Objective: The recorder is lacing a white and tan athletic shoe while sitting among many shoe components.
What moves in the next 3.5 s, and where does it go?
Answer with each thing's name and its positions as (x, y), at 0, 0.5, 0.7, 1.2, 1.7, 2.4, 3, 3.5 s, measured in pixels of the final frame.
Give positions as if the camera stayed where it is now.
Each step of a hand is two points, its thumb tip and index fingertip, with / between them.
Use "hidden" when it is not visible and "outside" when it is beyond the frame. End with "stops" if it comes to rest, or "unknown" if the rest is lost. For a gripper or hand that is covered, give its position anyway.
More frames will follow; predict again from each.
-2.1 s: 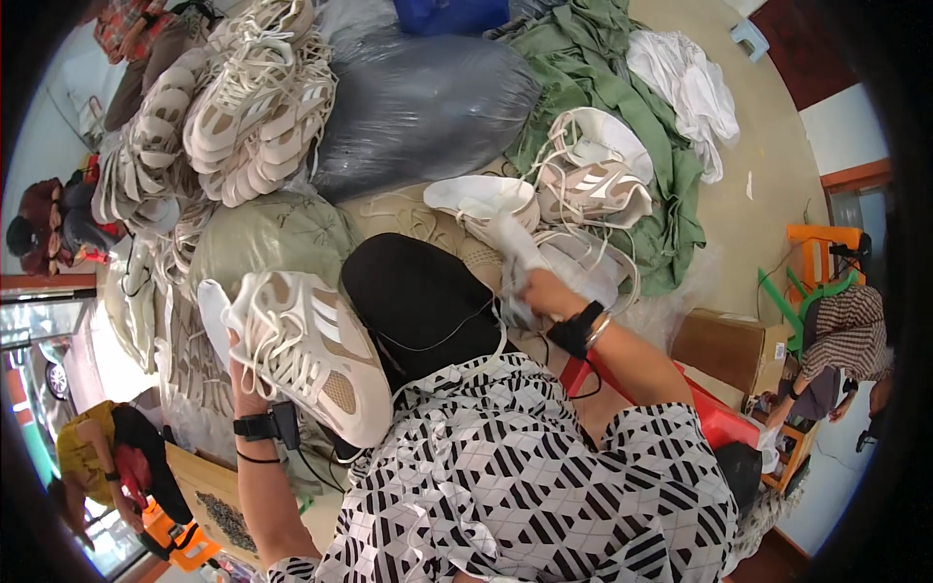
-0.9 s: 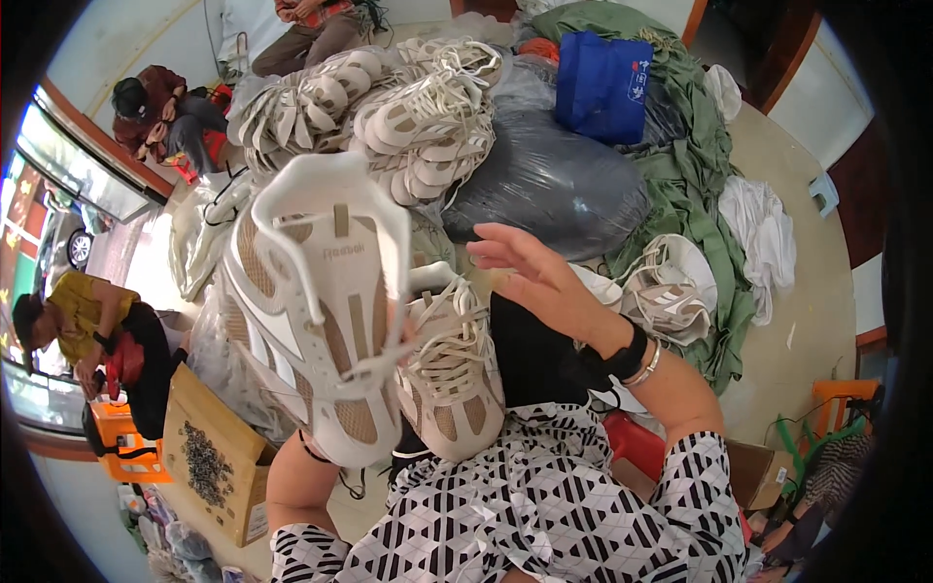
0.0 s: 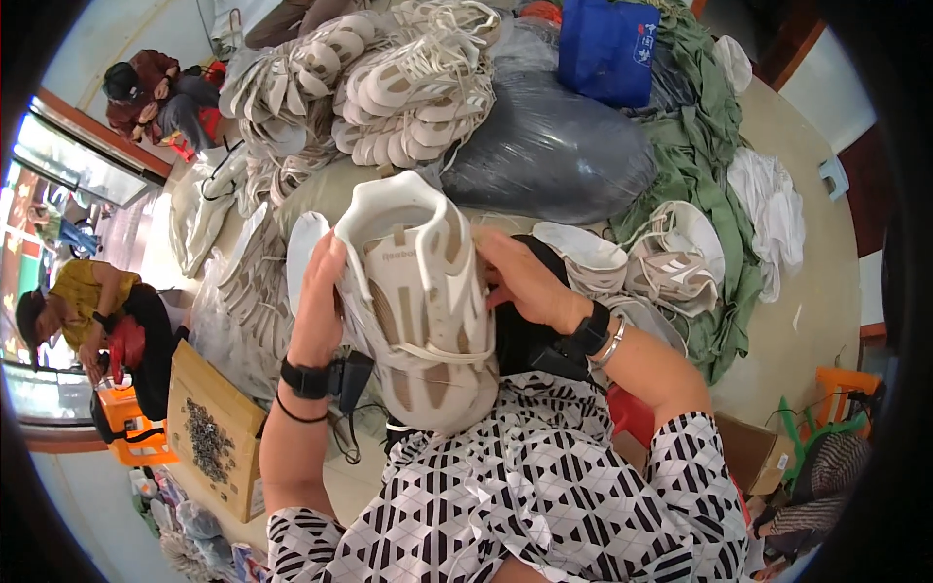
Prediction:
white and tan Reebok shoe upper: (417, 303) (426, 312) (437, 315) (438, 319) (431, 321) (444, 328) (454, 320) (445, 319)
cream shoelace: (440, 354) (489, 361) (518, 326) (481, 297) (477, 302) (544, 423) (508, 311) (472, 319)
left hand: (338, 245)/(356, 228) (373, 297)/(349, 243) (402, 291)/(375, 228) (382, 255)/(390, 238) (355, 278)/(354, 228) (441, 300)/(422, 244) (447, 306)/(404, 246) (451, 342)/(406, 271)
right hand: (476, 234)/(452, 235) (552, 392)/(553, 384) (540, 299)/(524, 294) (465, 281)/(450, 238) (461, 238)/(450, 244) (664, 480)/(634, 486) (562, 267)/(528, 257) (441, 281)/(431, 269)

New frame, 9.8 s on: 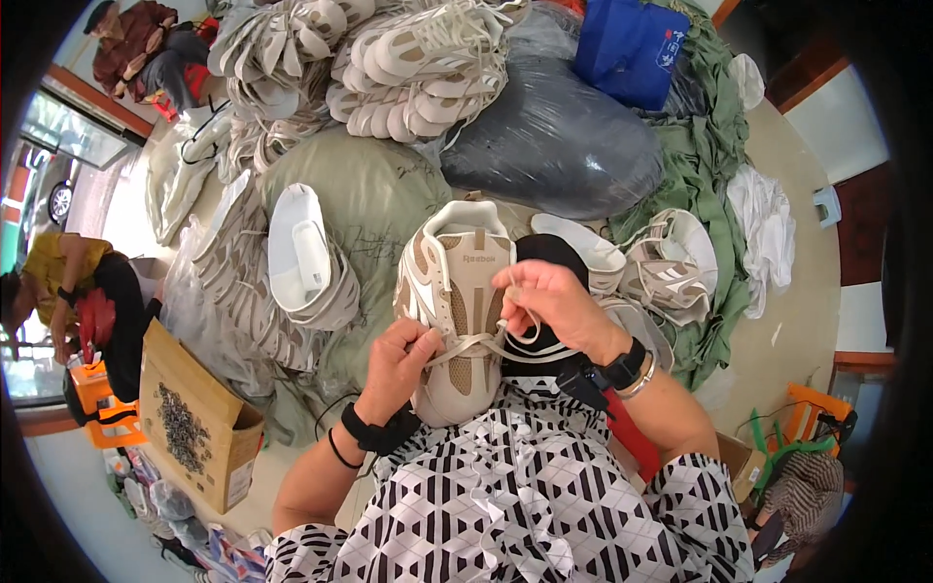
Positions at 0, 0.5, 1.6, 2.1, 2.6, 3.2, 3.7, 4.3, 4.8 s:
white and tan Reebok shoe upper: (455, 313) (442, 309) (468, 303) (481, 296) (446, 309) (437, 313) (440, 307) (443, 311) (468, 312)
cream shoelace: (475, 344) (465, 343) (476, 341) (503, 346) (476, 363) (457, 329) (478, 331) (466, 326) (476, 333)
left hand: (434, 334)/(435, 349) (437, 331)/(427, 330) (487, 288)/(482, 290) (506, 293)/(514, 293) (494, 309)/(512, 296) (200, 314)/(200, 306) (438, 332)/(464, 313) (433, 339)/(416, 322) (437, 343)/(427, 330)
right hand: (509, 282)/(496, 283) (487, 310)/(472, 314) (492, 302)/(483, 307) (585, 331)/(592, 349) (556, 288)/(516, 310) (736, 272)/(731, 271) (510, 314)/(512, 322) (612, 278)/(603, 277) (518, 354)/(513, 341)

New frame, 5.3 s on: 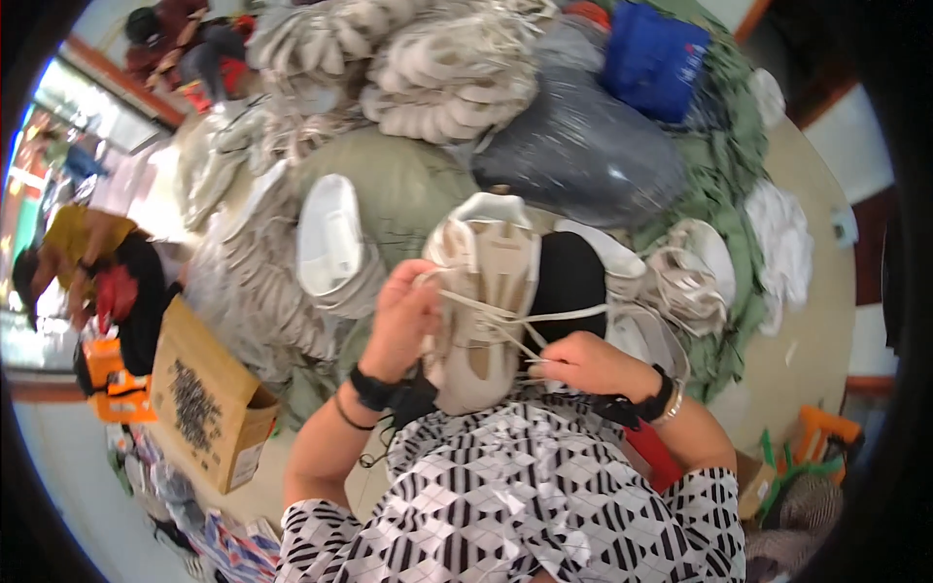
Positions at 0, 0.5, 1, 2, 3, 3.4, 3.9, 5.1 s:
left hand: (435, 291)/(434, 266) (381, 232)/(381, 230) (372, 231)/(371, 229) (410, 302)/(407, 305) (355, 273)/(376, 274) (399, 276)/(405, 285) (448, 289)/(447, 305) (464, 301)/(462, 321)
right hand: (537, 374)/(548, 372) (518, 344)/(510, 344) (521, 338)/(515, 357) (622, 289)/(615, 284) (535, 316)/(542, 316) (534, 316)/(544, 311) (531, 317)/(537, 311) (527, 299)/(527, 296)

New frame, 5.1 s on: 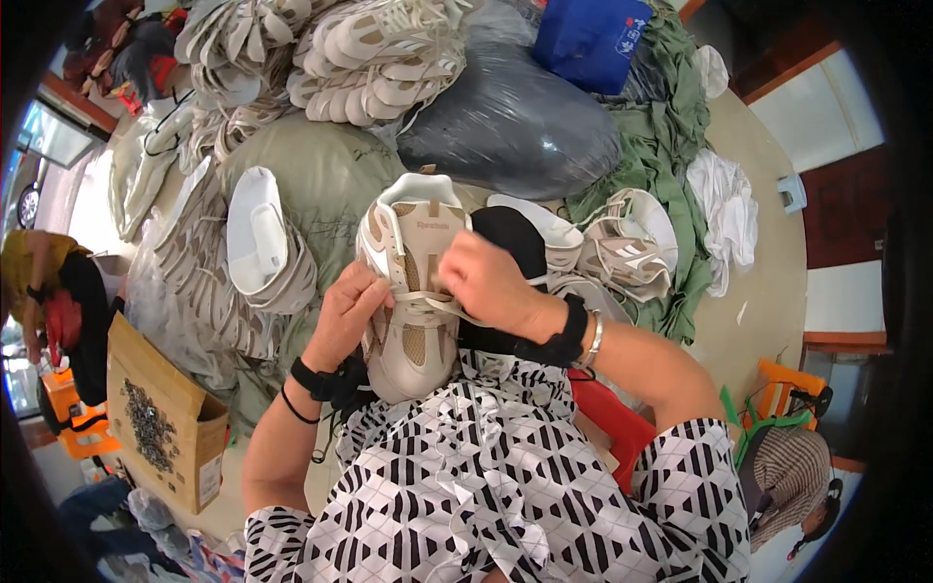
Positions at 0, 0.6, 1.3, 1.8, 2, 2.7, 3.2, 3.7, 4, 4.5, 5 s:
cream shoelace: (420, 303) (423, 302) (424, 296) (428, 303) (436, 291) (419, 285) (437, 275) (431, 291) (423, 287) stops
left hand: (384, 283)/(386, 304) (391, 283)/(384, 278) (415, 269)/(399, 264) (437, 233)/(444, 243) (443, 239)/(448, 235) (193, 238)/(197, 234) (433, 330)/(468, 314) (375, 295)/(381, 292) (369, 272)/(376, 257) (358, 297)/(350, 295) (314, 227)/(318, 220)
right hand: (450, 275)/(450, 271) (442, 274)/(430, 272) (452, 263)/(440, 252) (430, 259)/(416, 263) (508, 240)/(484, 261) (725, 224)/(720, 226) (506, 247)/(499, 258) (473, 256)/(470, 268) (468, 271)/(467, 266) (567, 242)/(556, 238) (477, 325)/(473, 319)

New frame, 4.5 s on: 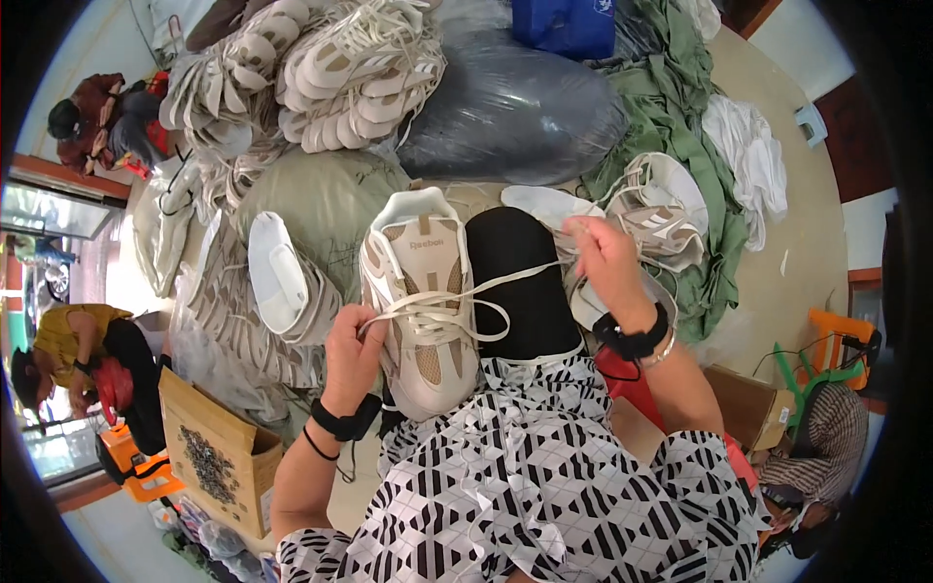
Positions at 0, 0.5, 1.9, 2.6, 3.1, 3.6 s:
left hand: (380, 321)/(373, 320) (323, 265)/(326, 258) (385, 295)/(387, 299) (369, 304)/(373, 305) (387, 301)/(389, 308) (393, 302)/(385, 292)
right hand: (580, 232)/(568, 229) (498, 332)/(495, 327) (486, 278)/(477, 268) (473, 295)/(475, 291) (484, 294)/(474, 287) (478, 286)/(469, 280)

